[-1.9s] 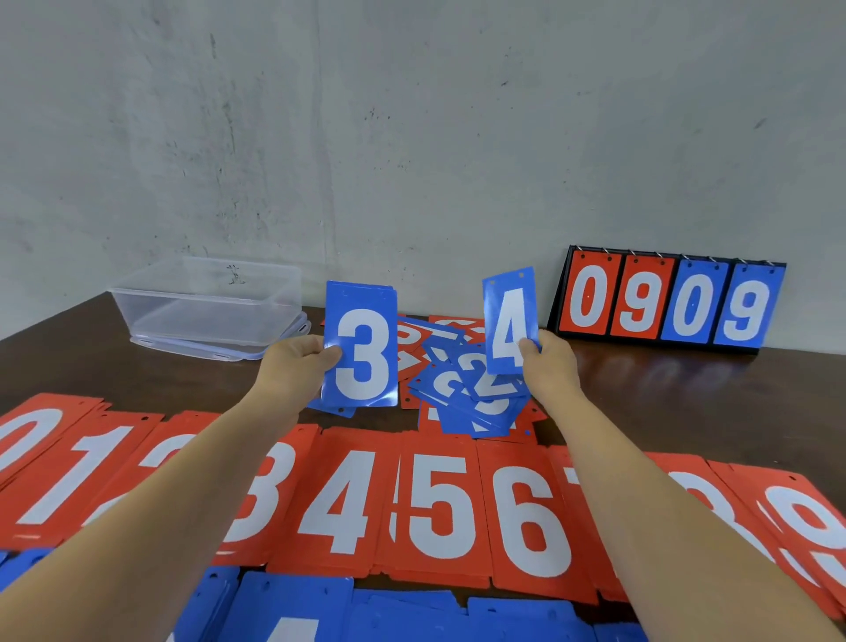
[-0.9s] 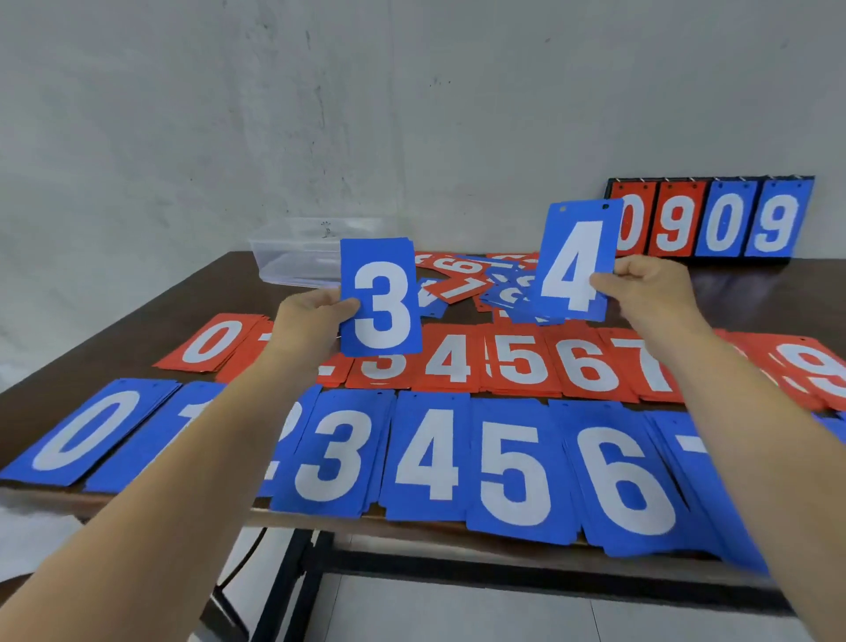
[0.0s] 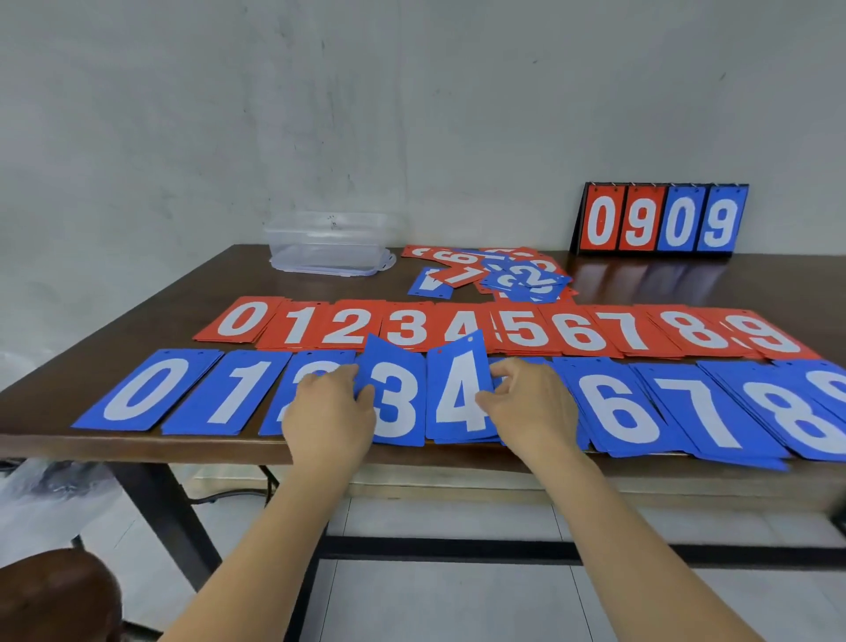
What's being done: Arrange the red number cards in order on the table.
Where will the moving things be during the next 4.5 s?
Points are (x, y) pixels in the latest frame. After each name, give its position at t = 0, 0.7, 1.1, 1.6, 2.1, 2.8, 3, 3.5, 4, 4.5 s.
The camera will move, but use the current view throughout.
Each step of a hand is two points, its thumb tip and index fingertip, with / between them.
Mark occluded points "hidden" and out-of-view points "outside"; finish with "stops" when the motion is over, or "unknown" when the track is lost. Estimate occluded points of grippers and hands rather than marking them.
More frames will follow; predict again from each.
blue number 2 card: (526, 275) (526, 275) (526, 275) (526, 275) (533, 276) (545, 249) (552, 240) (536, 216) (523, 212) (475, 231)
blue number 3 card: hidden hidden hidden (515, 278) (514, 282) (523, 281) (515, 272) (539, 257) (537, 265) (518, 243)
left hand: (360, 379)/(346, 358) (376, 368)/(361, 337) (459, 279)/(449, 262) (489, 266)/(475, 258) (520, 286)/(479, 277) (506, 270)/(489, 251) (488, 249)/(480, 241) (503, 205)/(509, 207) (520, 222)/(511, 223) (465, 239)/(466, 230)
right hand: (482, 385)/(488, 369) (488, 369)/(496, 348) (573, 295)/(583, 283) (574, 262)/(590, 264) (528, 279)/(556, 274) (559, 260)/(563, 268) (566, 250)/(568, 256) (562, 223)/(557, 230) (547, 222)/(546, 230) (535, 236)/(541, 221)

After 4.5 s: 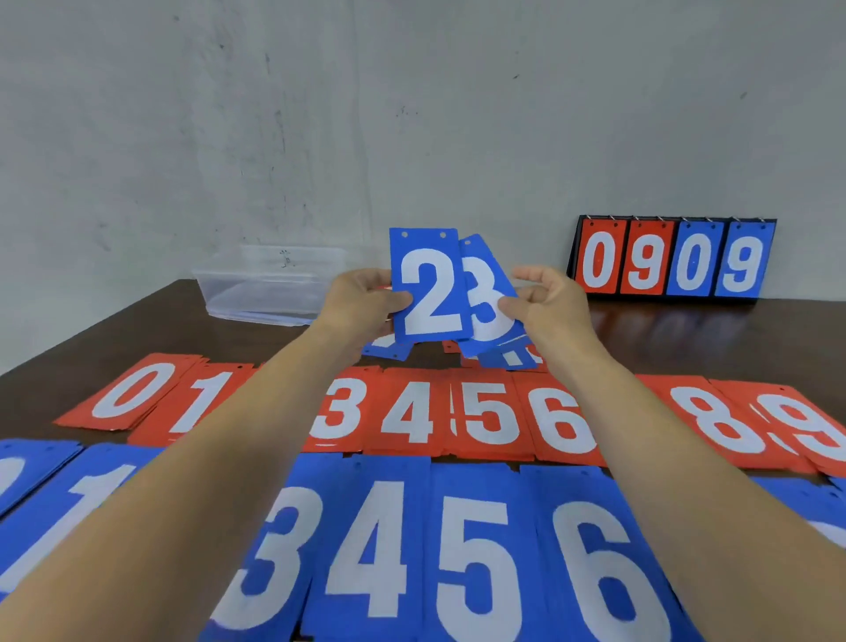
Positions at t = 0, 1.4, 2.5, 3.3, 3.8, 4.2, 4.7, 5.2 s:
blue number 2 card: (427, 285) (143, 531) stops
blue number 3 card: (486, 297) (275, 538) stops
red number 1 card: (425, 322) (425, 322) (425, 322) (427, 325) (426, 320) (406, 315) (344, 293) (161, 311)
blue number 1 card: hidden (503, 337) (503, 337) (515, 335) (506, 325) (513, 316) (492, 285) (376, 281)
left hand: (409, 297)/(411, 286) (117, 522)/(96, 478) (404, 338)/(390, 294) (435, 328)/(397, 316) (414, 320)/(401, 297) (378, 315)/(383, 310) (316, 297)/(315, 302) (124, 319)/(125, 327)
right hand: (500, 295)/(509, 275) (266, 544)/(310, 494) (498, 346)/(521, 319) (501, 337)/(552, 325) (499, 338)/(538, 315) (531, 321)/(549, 294) (508, 289)/(525, 269) (383, 292)/(396, 269)

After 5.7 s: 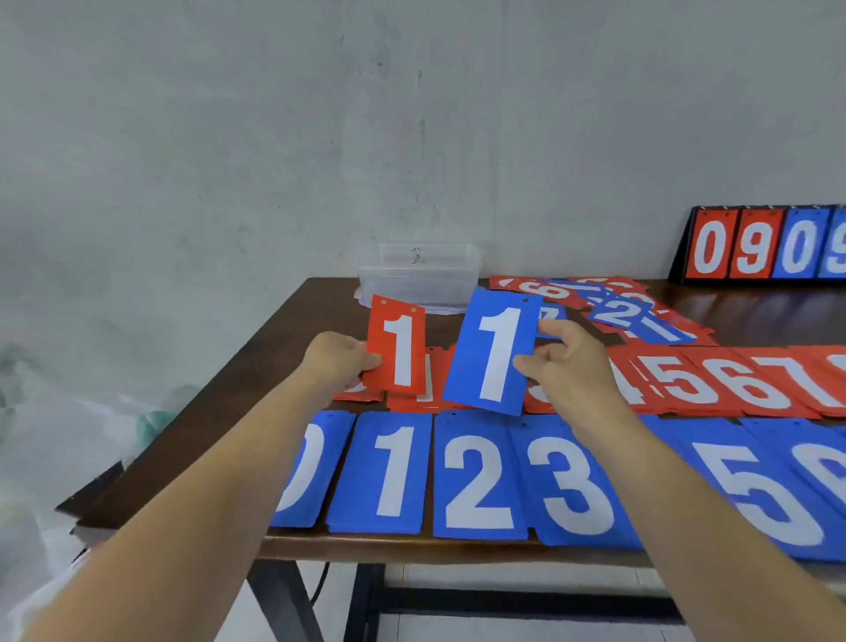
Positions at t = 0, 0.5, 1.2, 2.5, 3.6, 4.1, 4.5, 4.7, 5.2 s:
red number 1 card: (395, 345) (412, 378) stops
blue number 1 card: (493, 351) (461, 388) (386, 467) hidden hidden hidden (369, 467) stops
blue number 4 card: (551, 315) (551, 315) (551, 315) (548, 318) (542, 293) (531, 273) (495, 287) (474, 301) (517, 400)
blue number 2 card: (617, 312) (617, 312) (617, 312) (621, 310) (624, 282) (620, 242) (577, 242) (533, 259) (497, 329)
left hand: (378, 354)/(372, 363) (392, 381)/(367, 387) (337, 397)/(321, 372) (572, 322)/(518, 326) (542, 303)/(517, 273) (520, 256)/(522, 261) (484, 272)/(475, 275) (459, 284)/(454, 285) (437, 299)/(454, 311)
right hand: (517, 358)/(527, 327) (482, 391)/(494, 353) (396, 456)/(410, 406) (612, 313)/(649, 296) (639, 297)/(640, 283) (634, 252)/(640, 263) (588, 260)/(589, 263) (549, 274)/(552, 281) (526, 342)/(527, 349)

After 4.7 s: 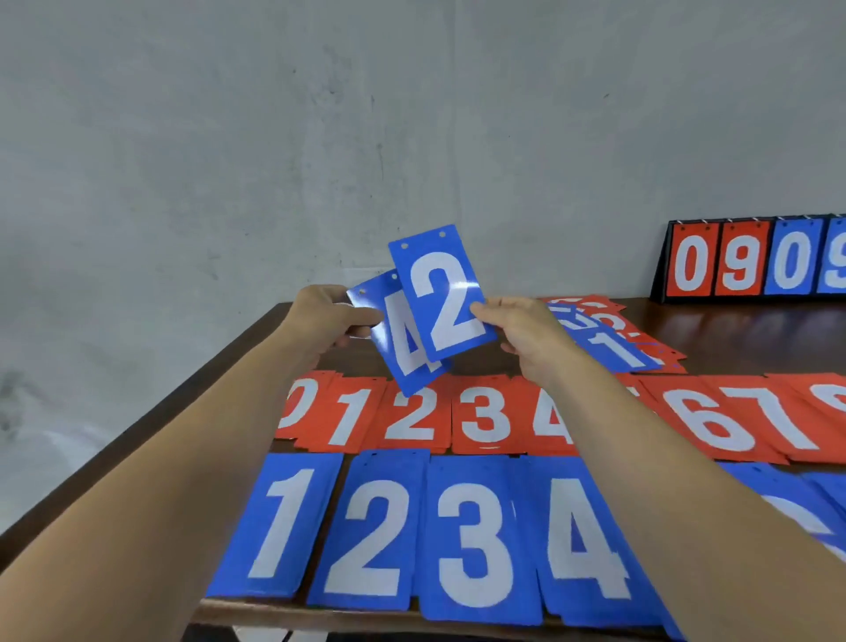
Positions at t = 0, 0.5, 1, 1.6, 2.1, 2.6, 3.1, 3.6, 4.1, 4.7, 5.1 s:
blue number 4 card: (397, 334) (414, 452) (483, 430) (570, 506) (565, 521) stops
blue number 2 card: (442, 291) (387, 369) (392, 412) (366, 512) (380, 532) stops
blue number 1 card: (615, 349) (615, 349) (615, 349) (615, 349) (615, 349) (615, 349) (615, 349) (617, 348) (600, 347) (586, 340) (574, 317)
red number 1 card: hidden hidden hidden hidden hidden hidden (661, 360) (661, 360) (644, 356) (630, 352) (632, 342)
left hand: (377, 317)/(370, 318) (334, 337)/(357, 349) (370, 403)/(359, 421) (346, 484)/(331, 496) (357, 503)/(329, 486) (443, 409)/(423, 375) (514, 341)/(497, 323) (613, 348)/(572, 323) (596, 355)/(559, 328) (598, 355)/(550, 327) (567, 338)/(530, 291)
right hand: (470, 305)/(471, 313) (425, 384)/(425, 392) (510, 436)/(504, 413) (602, 518)/(615, 462) (589, 538)/(601, 486) (610, 437)/(632, 402) (675, 366)/(692, 353) (652, 356)/(672, 331) (643, 350)/(644, 327) (630, 357)/(630, 335) (642, 351)/(649, 313)

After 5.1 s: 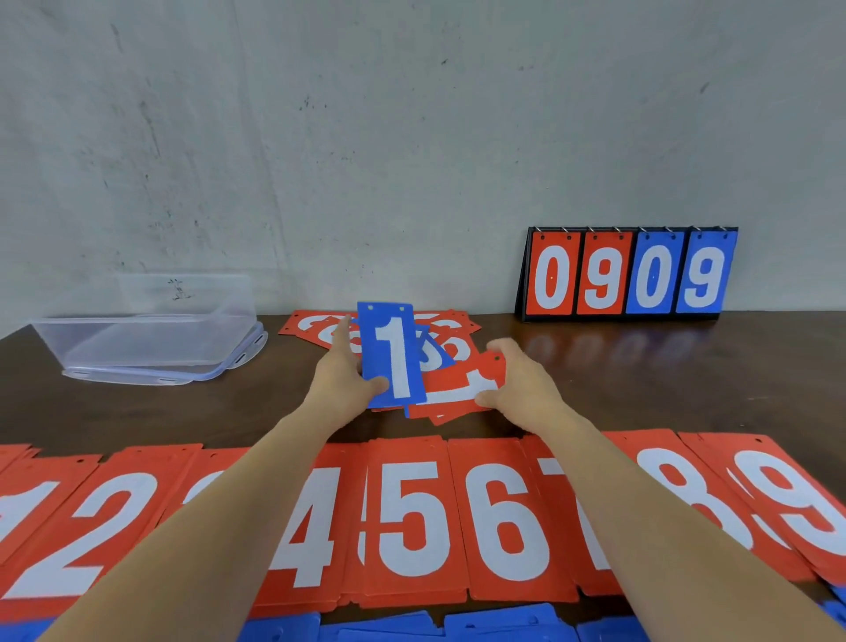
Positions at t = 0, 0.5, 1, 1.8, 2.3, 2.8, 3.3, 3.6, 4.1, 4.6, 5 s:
blue number 1 card: (391, 353) (338, 332) (165, 356) outside outside outside outside outside hidden hidden hidden
red number 1 card: (459, 387) (467, 325) (374, 303) outside outside outside (38, 503) stops
blue number 0 card: hidden (452, 389) (452, 389) (452, 389) (452, 389) (452, 389) (452, 389) (452, 389) (452, 389) (449, 391) (478, 385)
left hand: (384, 380)/(344, 316) (332, 356)/(325, 338) (158, 367)/(163, 350) outside outside outside outside outside (166, 478)/(171, 419) (354, 372)/(344, 344) (434, 366)/(416, 333)
right hand: (472, 395)/(488, 344) (498, 332)/(498, 327) (400, 325)/(409, 311) (37, 485)/(33, 489) (16, 517)/(27, 485) (5, 488)/outside (62, 481)/(101, 436) (100, 508)/(154, 448) (388, 470)/(406, 489) (435, 394)/(515, 379) (473, 391)/(528, 367)

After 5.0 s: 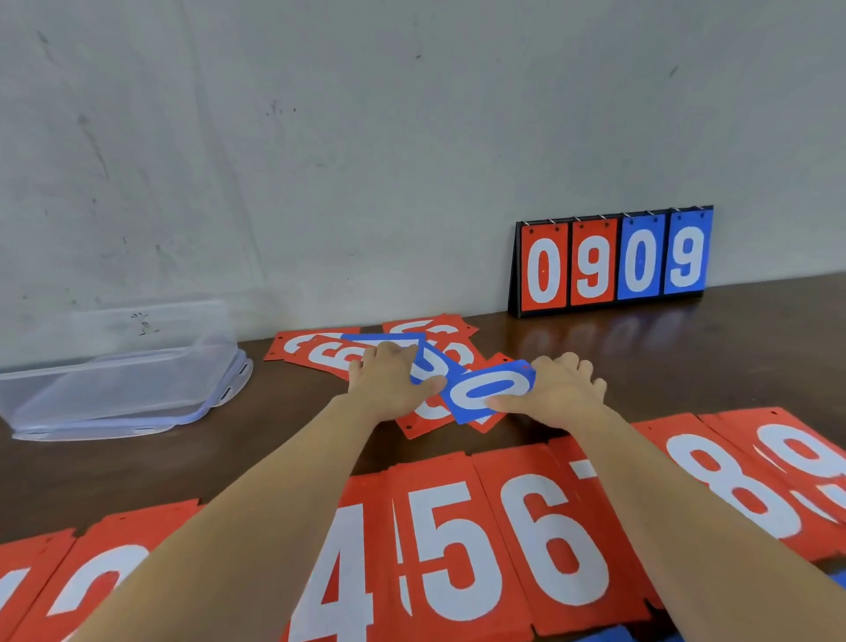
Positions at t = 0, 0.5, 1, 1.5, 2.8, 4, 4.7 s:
blue number 0 card: (488, 390) (501, 385) (492, 380) (504, 365) (477, 328) (367, 442) outside
red number 6 card: (334, 355) (334, 355) (357, 357) (370, 364) (348, 343) (247, 419) (90, 534)
left hand: (442, 376)/(416, 343) (424, 393)/(425, 382) (429, 391)/(389, 359) (401, 391)/(394, 369) (332, 361)/(307, 328) (142, 501)/(178, 482) outside
right hand: (486, 398)/(536, 365) (503, 390)/(541, 360) (486, 394)/(531, 366) (498, 387)/(531, 354) (483, 357)/(519, 288) (403, 449)/(404, 467) outside

